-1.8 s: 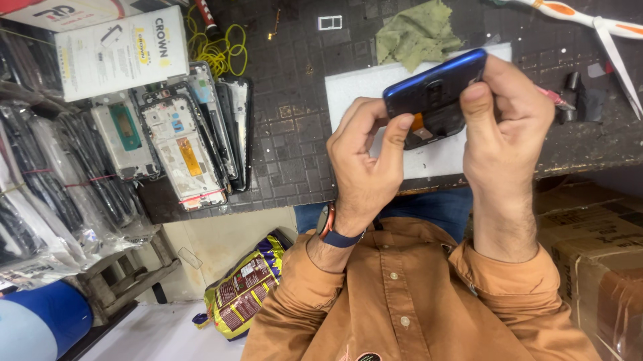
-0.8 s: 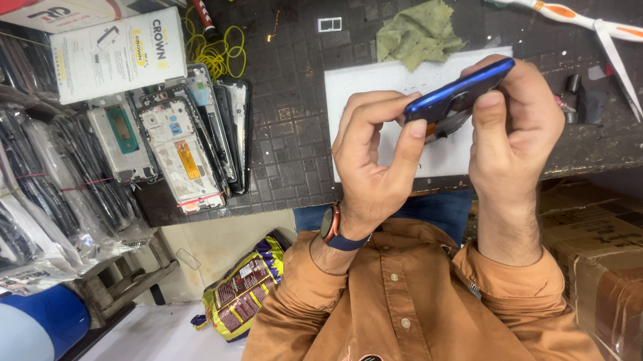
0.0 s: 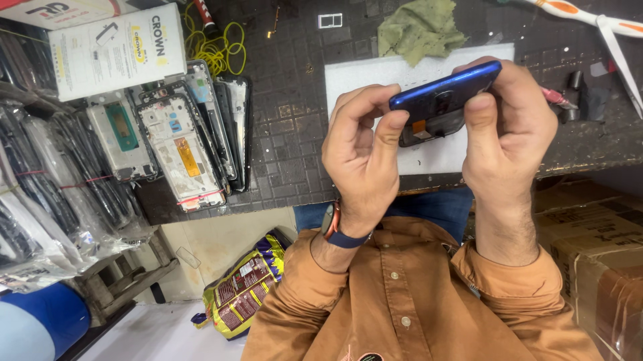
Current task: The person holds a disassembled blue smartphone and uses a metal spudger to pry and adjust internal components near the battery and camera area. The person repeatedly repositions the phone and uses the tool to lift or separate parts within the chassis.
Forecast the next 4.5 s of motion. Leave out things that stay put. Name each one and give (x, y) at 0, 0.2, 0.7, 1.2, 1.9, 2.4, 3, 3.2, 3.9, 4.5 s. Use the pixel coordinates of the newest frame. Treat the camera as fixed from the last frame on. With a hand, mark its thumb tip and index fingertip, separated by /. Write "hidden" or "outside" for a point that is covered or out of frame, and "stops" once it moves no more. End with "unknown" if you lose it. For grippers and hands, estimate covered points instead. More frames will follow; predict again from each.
blue smartphone without back cover: (441, 102) (439, 101) (443, 99) (442, 100) (441, 95) (437, 96) (438, 94) (438, 93) (433, 88) (401, 121)
left hand: (405, 115)/(392, 99) (404, 118)/(390, 102) (408, 115)/(392, 99) (406, 114)/(394, 110) (398, 117)/(396, 98) (400, 105)/(387, 101) (410, 107)/(400, 89) (415, 102)/(402, 90) (400, 84)/(400, 67) (358, 80)/(370, 72)
right hand: (475, 100)/(472, 71) (474, 97)/(472, 63) (479, 92)/(473, 59) (477, 95)/(472, 63) (476, 87)/(471, 48) (477, 94)/(470, 49) (473, 87)/(471, 48) (451, 87)/(466, 50) (472, 66)/(459, 39) (468, 96)/(441, 83)

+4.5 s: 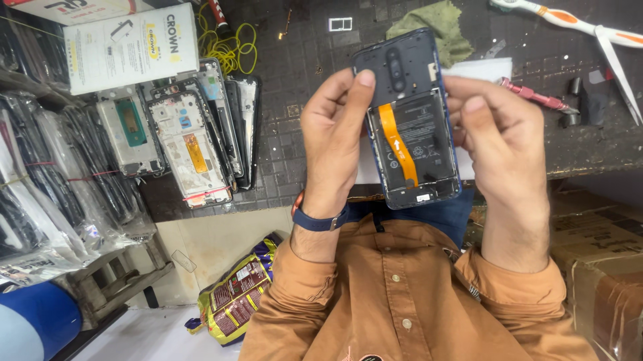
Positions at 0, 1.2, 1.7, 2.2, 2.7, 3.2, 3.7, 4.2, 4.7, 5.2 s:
blue smartphone without back cover: (407, 120) (404, 137) (418, 132) (421, 137) (414, 135) (421, 138) (378, 138) (362, 148) (338, 167) (354, 147)
left hand: (366, 80)/(377, 73) (375, 124)/(369, 107) (378, 144)/(367, 128) (374, 151)/(367, 153) (363, 136)/(360, 162) (396, 156)/(384, 145) (318, 117)/(328, 104) (318, 115)/(341, 110) (315, 113)/(353, 96) (322, 106)/(345, 99)
right hand: (472, 97)/(445, 85) (446, 160)/(448, 123) (464, 128)/(471, 114) (455, 126)/(464, 115) (414, 160)/(430, 116) (421, 166)/(445, 112) (543, 185)/(554, 114) (521, 166)/(518, 108) (505, 163)/(498, 114) (432, 138)/(441, 109)

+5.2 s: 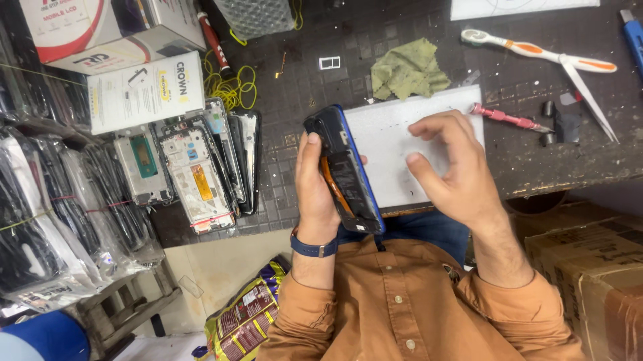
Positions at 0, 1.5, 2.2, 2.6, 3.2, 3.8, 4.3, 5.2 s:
blue smartphone without back cover: (345, 170) (351, 184) (348, 164) (348, 165) (353, 163) (358, 163) (362, 161) (368, 158)
SIM card tray: (330, 63) hidden (372, 100) (359, 103) (363, 113) (372, 110) (377, 112) (386, 103)
left hand: (313, 136)/(334, 129) (324, 146)/(337, 128) (310, 120)/(347, 132) (312, 125)/(343, 129) (321, 127)/(344, 109) (329, 124)/(350, 110) (333, 122)/(349, 106) (341, 125)/(349, 111)
right hand: (411, 159)/(416, 133) (327, 90)/(321, 88) (382, 103)/(386, 104) (370, 101)/(367, 101) (370, 114)/(371, 115) (380, 111)/(381, 114) (390, 118)/(381, 115) (380, 112)/(368, 93)

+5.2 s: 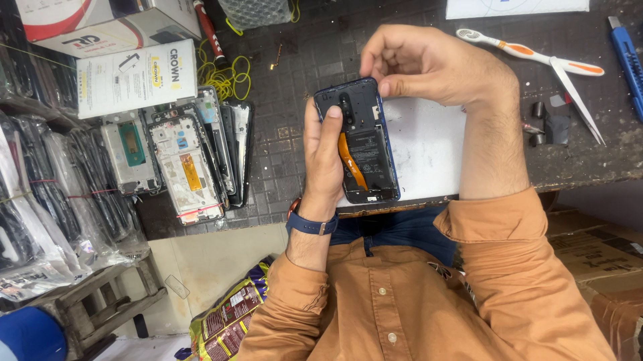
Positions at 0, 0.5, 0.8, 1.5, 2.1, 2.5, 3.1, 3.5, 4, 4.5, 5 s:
blue smartphone without back cover: (360, 142) (356, 136) (353, 141) (349, 150) (340, 141) (344, 142) (343, 151) (343, 152) (344, 153) (339, 160) (382, 170)
left hand: (334, 109)/(343, 96) (327, 106)/(334, 93) (325, 108)/(339, 92) (325, 106)/(346, 100) (300, 110)/(340, 89) (320, 116)/(350, 85) (294, 113)/(352, 82) (293, 116)/(350, 82) (304, 121)/(346, 92) (309, 121)/(349, 99) (270, 122)/(304, 108)
right hand: (372, 94)/(361, 75) (361, 87)/(350, 68) (360, 81)/(349, 70) (414, 47)/(372, 53) outside/(390, 31) outside/(400, 25) outside/(407, 8) outside/(384, 6) outside (370, 171)/(392, 140) (411, 151)/(407, 138)

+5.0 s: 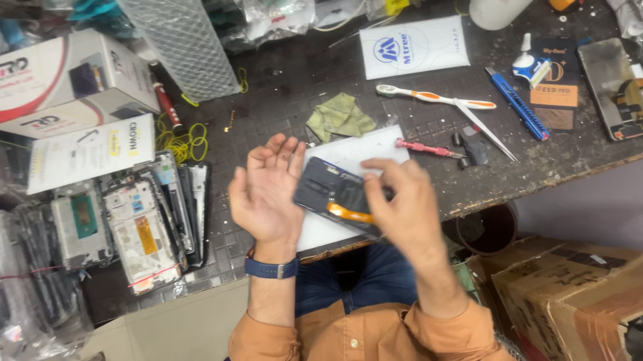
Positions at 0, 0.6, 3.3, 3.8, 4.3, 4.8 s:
blue smartphone without back cover: (347, 200) (351, 194) (353, 199) (353, 199) (357, 192) (363, 182)
left hand: (238, 166)/(269, 151) (252, 171)/(264, 160) outside (379, 302)/(369, 285) (401, 172)/(385, 155) (396, 196)/(392, 147)
right hand: (370, 179)/(365, 169) (355, 170)/(353, 166) (533, 145)/(527, 141) (529, 125)/(530, 122) (541, 129)/(524, 111) (545, 137)/(539, 134)

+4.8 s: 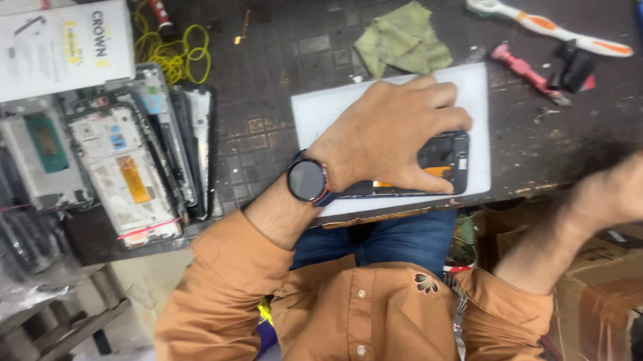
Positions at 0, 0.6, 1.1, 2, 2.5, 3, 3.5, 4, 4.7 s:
blue smartphone without back cover: (404, 163) (414, 172) (409, 172) (414, 174) (411, 173) (412, 173) (391, 170) (387, 167) (392, 170)
metal tweezers: hidden (515, 216) (491, 221) (498, 216) (491, 216) (480, 214) (489, 208) (487, 194) (499, 169)
left hand: (447, 193)/(459, 126) (437, 195)/(455, 124) (433, 196)/(455, 122) (437, 202)/(457, 133) (430, 202)/(454, 131) (431, 200)/(455, 133) (463, 180)/(470, 149) (468, 168)/(455, 158) (438, 207)/(473, 122)
right hand: outside/(639, 122) (490, 186)/(514, 200) (470, 186)/(491, 198) (479, 192)/(508, 190) (476, 182)/(490, 196) (463, 175)/(477, 191) (464, 174)/(479, 186) (504, 220)/(515, 201) (517, 174)/(517, 172)

